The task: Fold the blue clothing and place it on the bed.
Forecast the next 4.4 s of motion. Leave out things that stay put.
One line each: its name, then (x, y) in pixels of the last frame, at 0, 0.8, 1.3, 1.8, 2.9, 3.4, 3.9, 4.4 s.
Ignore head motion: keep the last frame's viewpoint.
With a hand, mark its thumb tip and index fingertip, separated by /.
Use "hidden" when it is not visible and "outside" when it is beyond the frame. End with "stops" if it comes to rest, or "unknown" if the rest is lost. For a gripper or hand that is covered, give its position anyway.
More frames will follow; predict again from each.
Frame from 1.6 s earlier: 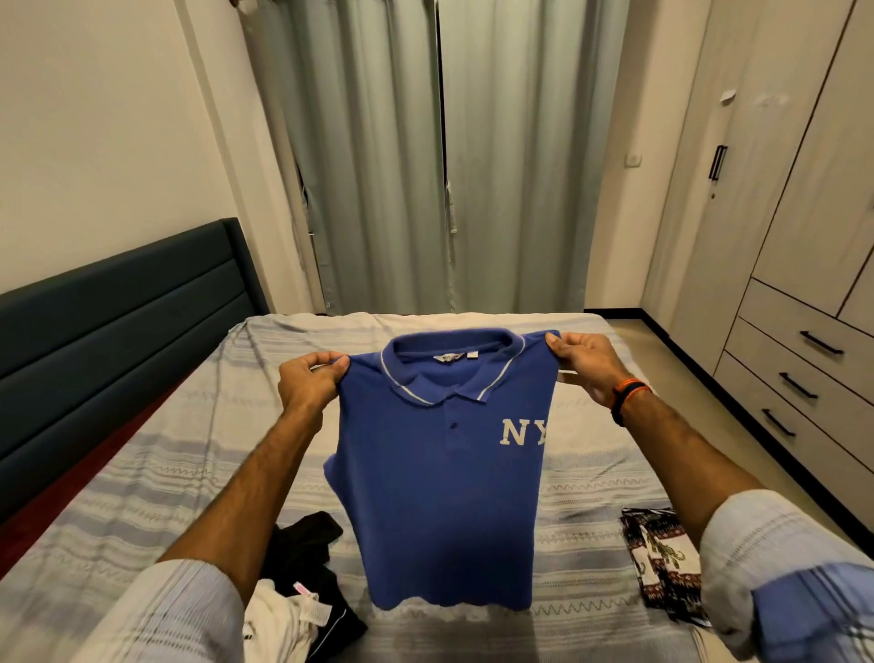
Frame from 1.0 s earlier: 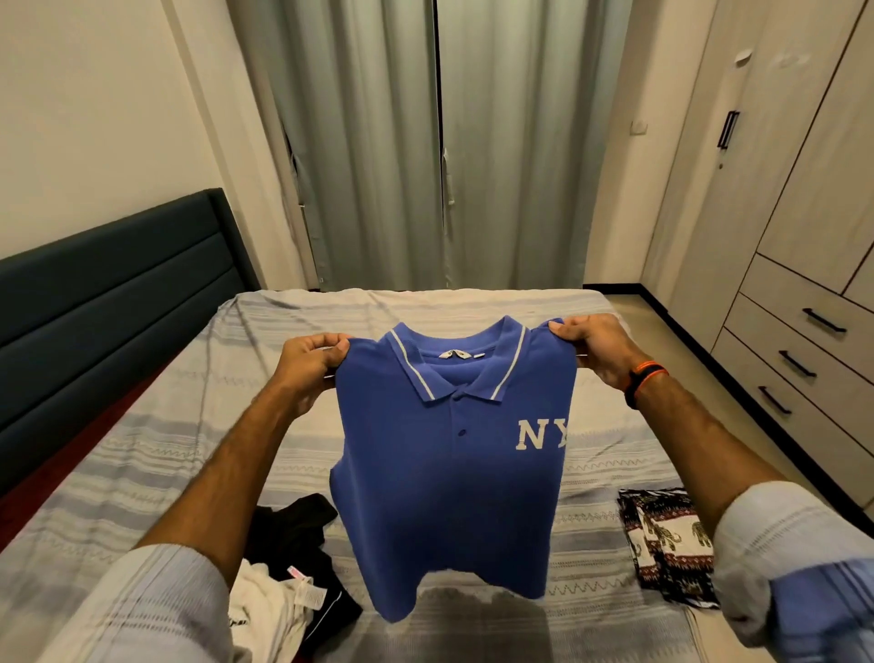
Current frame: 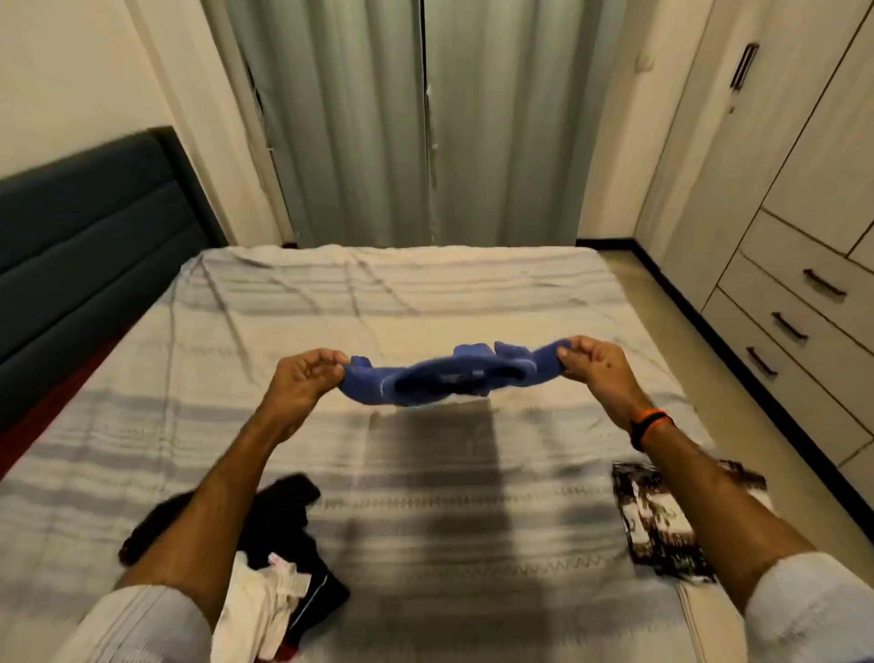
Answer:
blue polo shirt: (455, 376) (429, 586) (428, 587) (431, 578) (447, 570) (438, 573) stops
left hand: (339, 374)/(346, 368) outside outside outside (475, 614)/(469, 624) outside outside outside
right hand: (560, 354)/(550, 353) outside outside outside outside outside outside outside

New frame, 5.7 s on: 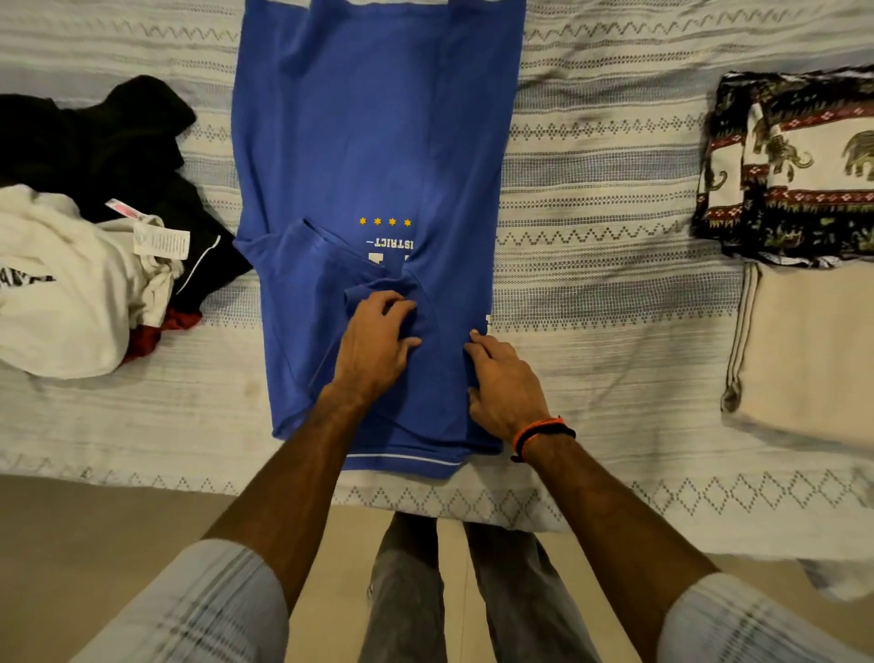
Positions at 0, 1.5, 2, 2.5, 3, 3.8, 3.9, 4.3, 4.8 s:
blue polo shirt: (377, 230) (385, 217) (382, 218) (378, 210) (379, 214) (370, 228) (370, 228) (361, 228) (341, 226)
left hand: (414, 342)/(406, 309) (459, 33)/(438, 42) (445, 0)/(436, 7) outside (450, 54)/(440, 8) (322, 298)/(307, 275) (305, 325)/(288, 305) (300, 378)/(285, 347) (286, 412)/(285, 385)
right hand: (474, 387)/(468, 338) (509, 44)/(527, 38) (503, 8)/(517, 11) (512, 4)/outside (473, 50)/(490, 6) (401, 287)/(402, 267) (385, 317)/(389, 298) (335, 283)/(369, 261) (280, 268)/(312, 271)

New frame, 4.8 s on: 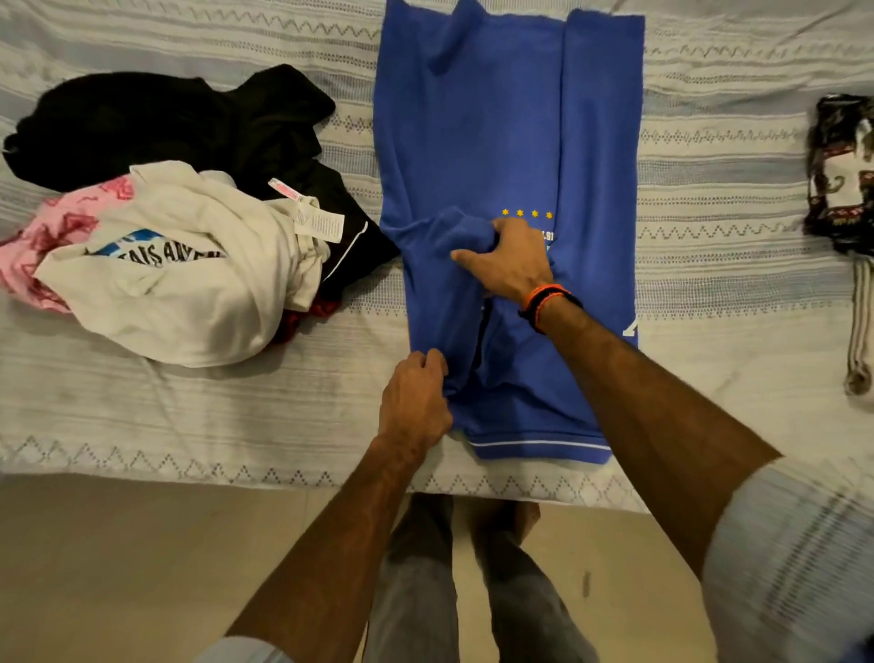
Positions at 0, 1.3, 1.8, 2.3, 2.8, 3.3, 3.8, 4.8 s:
blue polo shirt: (512, 212) (530, 233) (532, 229) (527, 225) (528, 220) (528, 223) (523, 253) (527, 215)
left hand: (442, 400)/(440, 372) (415, 415)/(410, 383) (430, 417)/(436, 384) (434, 271)/(431, 259) (457, 169)/(436, 180) (482, 173)/(488, 164) (450, 148)/(450, 137) (422, 14)/outside
right hand: (460, 251)/(483, 255) (538, 377)/(561, 362) (527, 365)/(526, 359) (501, 286)/(505, 277) (470, 247)/(480, 236) (490, 260)/(503, 255) (503, 187)/(510, 180) (437, 27)/(449, 7)

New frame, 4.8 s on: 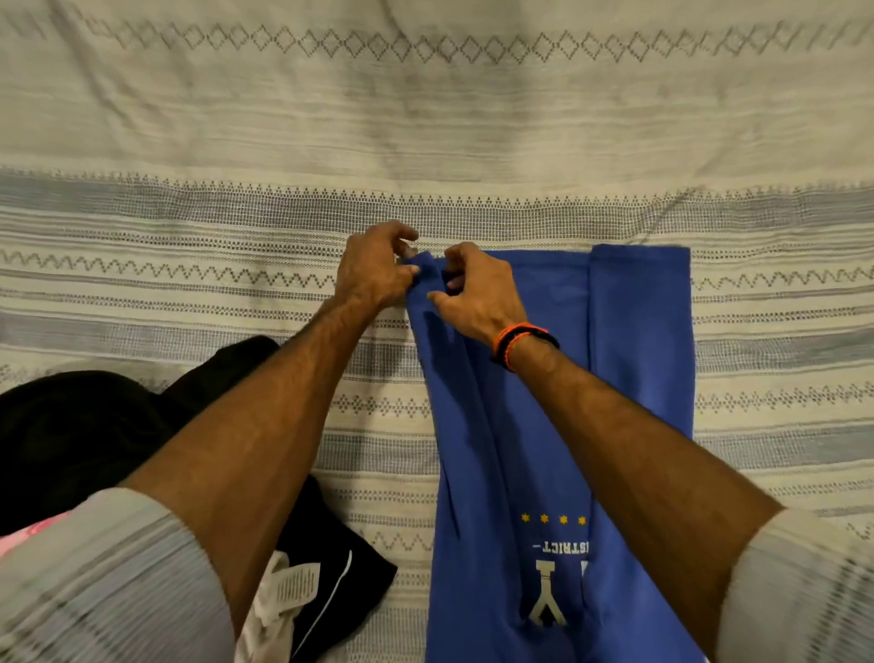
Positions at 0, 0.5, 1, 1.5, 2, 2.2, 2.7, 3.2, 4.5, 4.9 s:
blue polo shirt: (553, 517) (558, 515) (561, 517) (561, 517) (560, 523) (561, 525) (562, 536) (561, 518) (564, 549) (563, 559)
left hand: (415, 267)/(413, 232) (450, 258)/(441, 263) (454, 250)/(441, 259) (458, 289)/(455, 266) (476, 379)/(469, 315) (475, 382)/(470, 318) (474, 454)/(467, 379) (474, 551)/(463, 452) outside/(457, 566) (502, 600)/(468, 506)
right hand: (431, 295)/(447, 262) (493, 231)/(490, 252) (488, 266)/(509, 264) (489, 288)/(512, 289) (500, 405)/(511, 406) (511, 408)/(520, 403) (498, 480)/(526, 489) (492, 573)/(509, 561) outside/(574, 631) (561, 580)/(572, 555)

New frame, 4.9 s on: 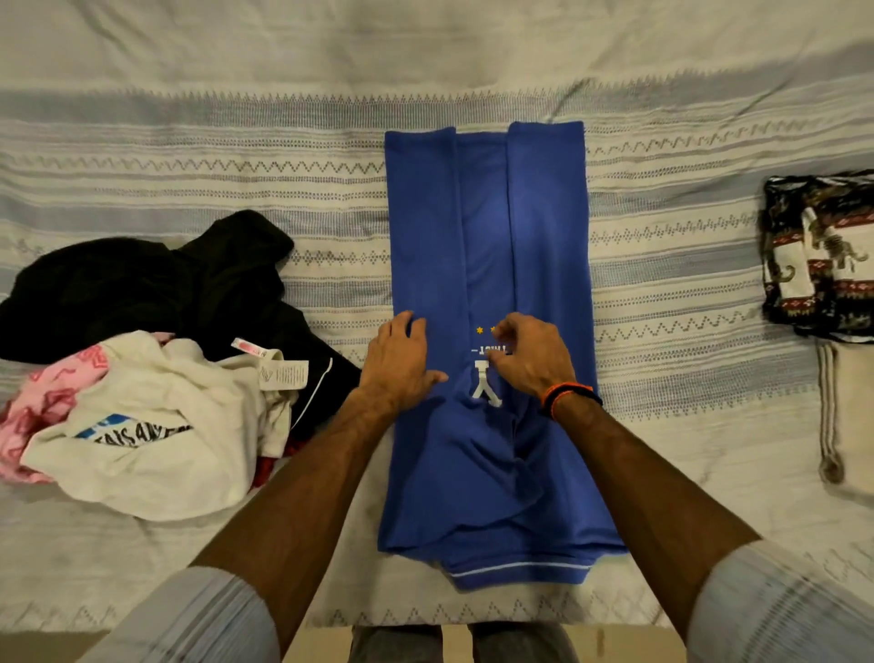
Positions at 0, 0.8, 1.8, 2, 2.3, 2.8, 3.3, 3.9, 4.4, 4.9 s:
blue polo shirt: (489, 339) (490, 329) (500, 371) (498, 397) (496, 412) (494, 412) (494, 412) (497, 409) (506, 424) (506, 481)
left hand: (446, 373)/(418, 313) (425, 155)/(376, 141) (423, 249)/(432, 239) (414, 355)/(427, 341) (418, 391)/(430, 366) (458, 348)/(461, 302) (487, 342)/(442, 260) (412, 267)/(404, 248) (394, 315)/(398, 298) (392, 494)/(405, 475)
right hand: (487, 352)/(496, 338) (542, 161)/(584, 138) (582, 243)/(582, 233) (597, 342)/(581, 329) (593, 385)/(582, 369) (531, 343)/(532, 301) (504, 331)/(552, 253) (566, 267)/(569, 246) (611, 311)/(604, 299) (644, 496)/(622, 472)

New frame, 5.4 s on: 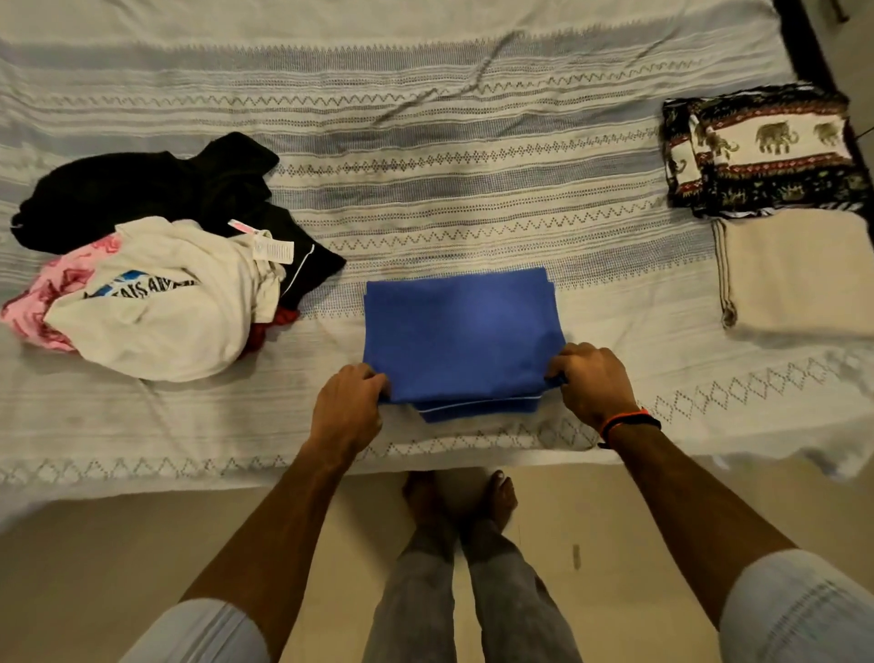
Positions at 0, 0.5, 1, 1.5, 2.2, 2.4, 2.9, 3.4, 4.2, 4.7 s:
blue polo shirt: (463, 340) (462, 341) (462, 341) (463, 344) (474, 261) (461, 265) (458, 337) (453, 336) (512, 340) (786, 365)
left hand: (379, 399)/(386, 388) (457, 341)/(428, 295) (452, 346)/(418, 298) (426, 328)/(401, 275) (388, 279)/(388, 251) (379, 334)/(388, 300) (395, 375)/(372, 353) (401, 335)/(370, 342) (431, 353)/(410, 319) (651, 364)/(637, 319)
right hand: (565, 378)/(551, 370) (476, 344)/(495, 301) (472, 340)/(498, 296) (492, 320)/(504, 272) (563, 258)/(550, 236) (573, 312)/(551, 290) (535, 351)/(542, 338) (498, 324)/(523, 319) (591, 328)/(587, 306) (870, 348)/(857, 320)

